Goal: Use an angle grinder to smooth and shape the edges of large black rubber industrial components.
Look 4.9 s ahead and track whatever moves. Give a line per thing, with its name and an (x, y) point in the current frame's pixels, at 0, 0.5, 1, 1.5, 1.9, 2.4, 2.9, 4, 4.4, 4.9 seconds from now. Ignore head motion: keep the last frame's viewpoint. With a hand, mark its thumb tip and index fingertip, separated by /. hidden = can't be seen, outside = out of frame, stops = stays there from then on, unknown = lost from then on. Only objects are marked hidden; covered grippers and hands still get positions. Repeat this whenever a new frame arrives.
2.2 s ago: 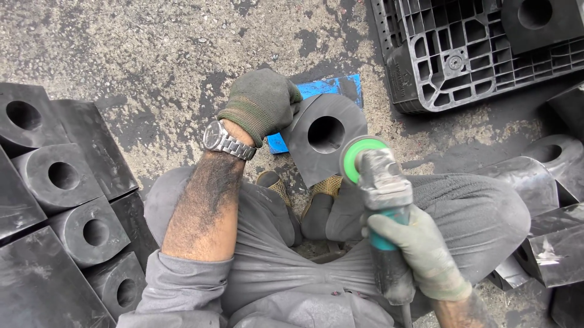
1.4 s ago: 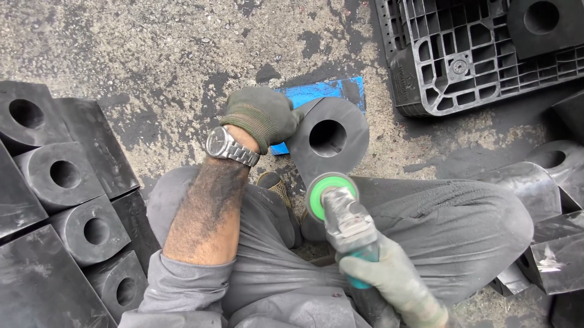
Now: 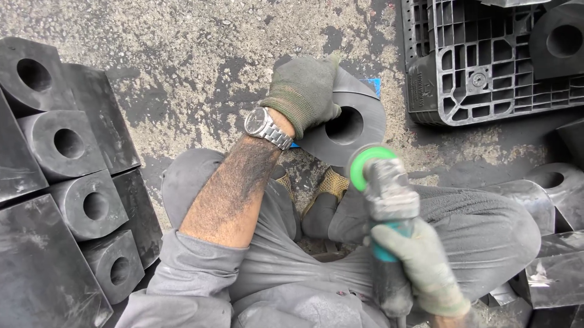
teal angle grinder with green disc: (392, 215) (400, 210) (397, 213) (389, 216) (392, 215) (384, 219) (380, 212) (402, 203) (373, 234) (373, 235)
left hand: (334, 111)/(326, 72) (333, 111)/(320, 87) (331, 117)/(326, 86) (328, 120)/(333, 91) (333, 116)/(333, 89) (325, 110)/(335, 89) (321, 111)/(331, 93) (322, 111)/(334, 90) (325, 114)/(333, 93) (329, 115)/(332, 95)
right hand: (376, 230)/(371, 222) (383, 227)/(377, 221) (381, 230)/(374, 223) (372, 233)/(367, 225) (373, 233)/(368, 222) (365, 234)/(362, 225) (362, 227)/(359, 217) (384, 220)/(378, 212) (363, 248)/(359, 235) (364, 249)/(360, 233)

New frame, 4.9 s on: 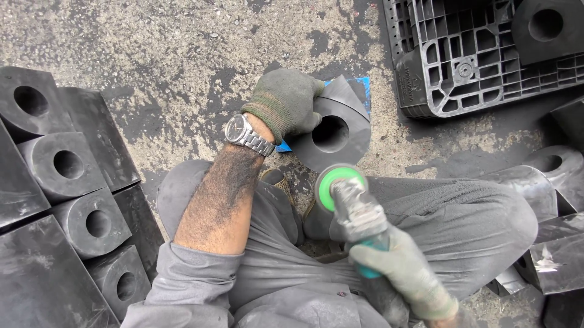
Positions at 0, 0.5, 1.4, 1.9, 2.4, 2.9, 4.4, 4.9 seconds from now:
teal angle grinder with green disc: (366, 233) (413, 215) (359, 207) (358, 207) (359, 225) (347, 241) (347, 240) (350, 236)
black rubber block with round hole: (331, 128) (326, 130) (321, 133) (323, 132) (323, 134) (321, 134) (321, 128) (320, 127)
left hand: (314, 118)/(315, 99) (314, 117)/(316, 100) (313, 118)/(289, 94) (310, 113)/(294, 93) (309, 113)/(294, 94) (307, 130)/(288, 100) (315, 117)/(325, 73) (314, 117)/(321, 76)
right hand: (358, 248)/(353, 232) (409, 225)/(391, 214) (345, 228)/(343, 214) (345, 228)/(342, 217) (346, 241)/(342, 229) (339, 255)/(335, 237) (338, 250)/(337, 233) (342, 244)/(340, 232)

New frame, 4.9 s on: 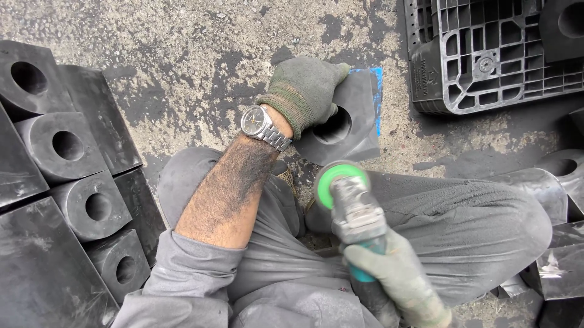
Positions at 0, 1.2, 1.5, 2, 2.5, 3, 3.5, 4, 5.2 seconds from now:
teal angle grinder with green disc: (361, 237) (402, 202) (385, 222) (376, 233) (358, 239) (371, 233) (374, 233) (374, 234) (418, 210)
left hand: (330, 111)/(341, 68) (330, 111)/(339, 73) (328, 112)/(338, 75) (328, 113)/(338, 79) (331, 111)/(338, 78) (327, 106)/(339, 74) (330, 108)/(341, 74) (328, 108)/(339, 75) (322, 108)/(337, 79)
right hand: (353, 244)/(351, 232) (386, 219)/(379, 215) (376, 230)/(371, 224) (369, 242)/(365, 235) (349, 250)/(346, 238) (361, 247)/(356, 237) (364, 244)/(358, 235) (363, 244)/(359, 234) (405, 219)/(394, 216)

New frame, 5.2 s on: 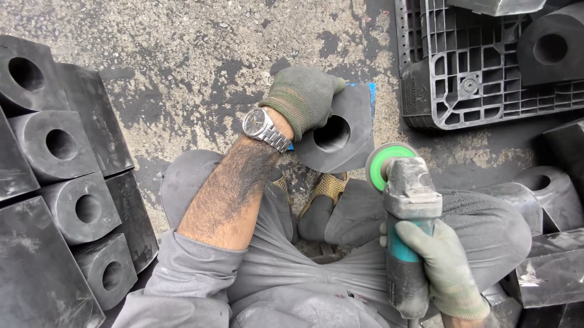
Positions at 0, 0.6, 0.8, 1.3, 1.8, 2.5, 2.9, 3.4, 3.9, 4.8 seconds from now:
teal angle grinder with green disc: (411, 217) (399, 168) (396, 153) (365, 225) (377, 230) (365, 222) (368, 222) (369, 238) (421, 223) (409, 211)
black rubber block with round hole: (334, 130) (338, 132) (335, 131) (337, 131) (336, 132) (338, 130) (337, 129) (337, 132) (331, 142) (331, 142)
left hand: (321, 116)/(335, 90) (314, 89)/(314, 90) (316, 87)/(312, 87) (321, 85)/(315, 88) (322, 84)/(319, 87) (322, 84)/(317, 87) (321, 85)/(318, 86) (317, 91)/(311, 90) (382, 246)/(364, 244) (396, 264)/(379, 262)
right hand: (398, 225)/(388, 222) (388, 172)/(379, 177) (387, 159)/(379, 164) (355, 235)/(354, 227) (365, 240)/(362, 235) (357, 230)/(354, 223) (363, 228)/(359, 224) (364, 245)/(358, 242) (429, 234)/(401, 217) (407, 221)/(392, 209)

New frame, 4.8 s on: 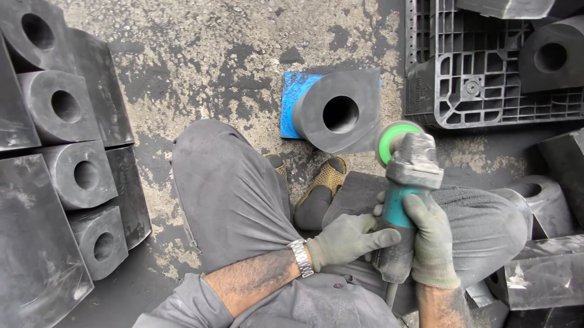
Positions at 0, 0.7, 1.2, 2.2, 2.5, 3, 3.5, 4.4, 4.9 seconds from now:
teal angle grinder with green disc: (409, 190) (385, 196) (398, 197) (408, 197) (394, 198) (404, 194) (436, 194) (404, 192) (403, 193)
left hand: (395, 236)/(375, 242) (384, 246)/(366, 258) (391, 248)/(371, 253) (397, 250)/(375, 256) (389, 252)/(368, 257) (395, 247)/(378, 254) (410, 265)/(385, 245) (397, 249)/(380, 247) (393, 247)/(371, 247)
right hand: (408, 197)/(392, 188) (390, 207)/(381, 198) (395, 210)/(386, 198) (404, 208)/(392, 198) (392, 211)/(383, 203) (402, 205)/(390, 199) (436, 202)/(415, 185) (403, 195)/(388, 195) (400, 195)/(385, 196)

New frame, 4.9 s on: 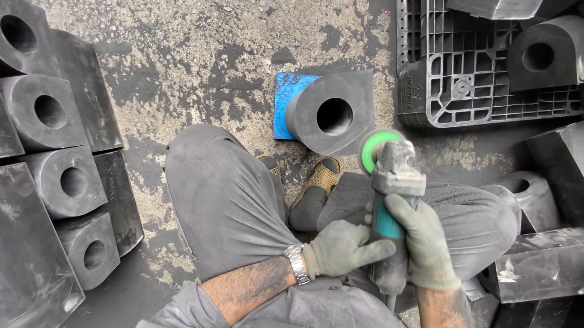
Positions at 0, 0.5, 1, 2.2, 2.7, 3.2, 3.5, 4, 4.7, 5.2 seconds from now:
teal angle grinder with green disc: (395, 197) (397, 201) (398, 215) (388, 202) (395, 201) (396, 198) (383, 201) (389, 201) (389, 198) (415, 197)
left hand: (387, 251)/(365, 250) (386, 252)/(362, 254) (383, 271)/(368, 263) (385, 254)/(367, 257) (385, 254)/(364, 257) (382, 244)/(366, 253) (375, 246)/(363, 255) (378, 248)/(364, 258) (380, 242)/(370, 252) (399, 257)/(382, 249)
right hand: (392, 199)/(378, 200) (394, 199)/(379, 196) (397, 215)/(380, 213) (386, 204)/(376, 204) (388, 204)/(378, 203) (388, 200)/(376, 198) (377, 203)/(368, 202) (379, 206)/(370, 204) (386, 199)/(373, 200) (414, 198)/(395, 194)

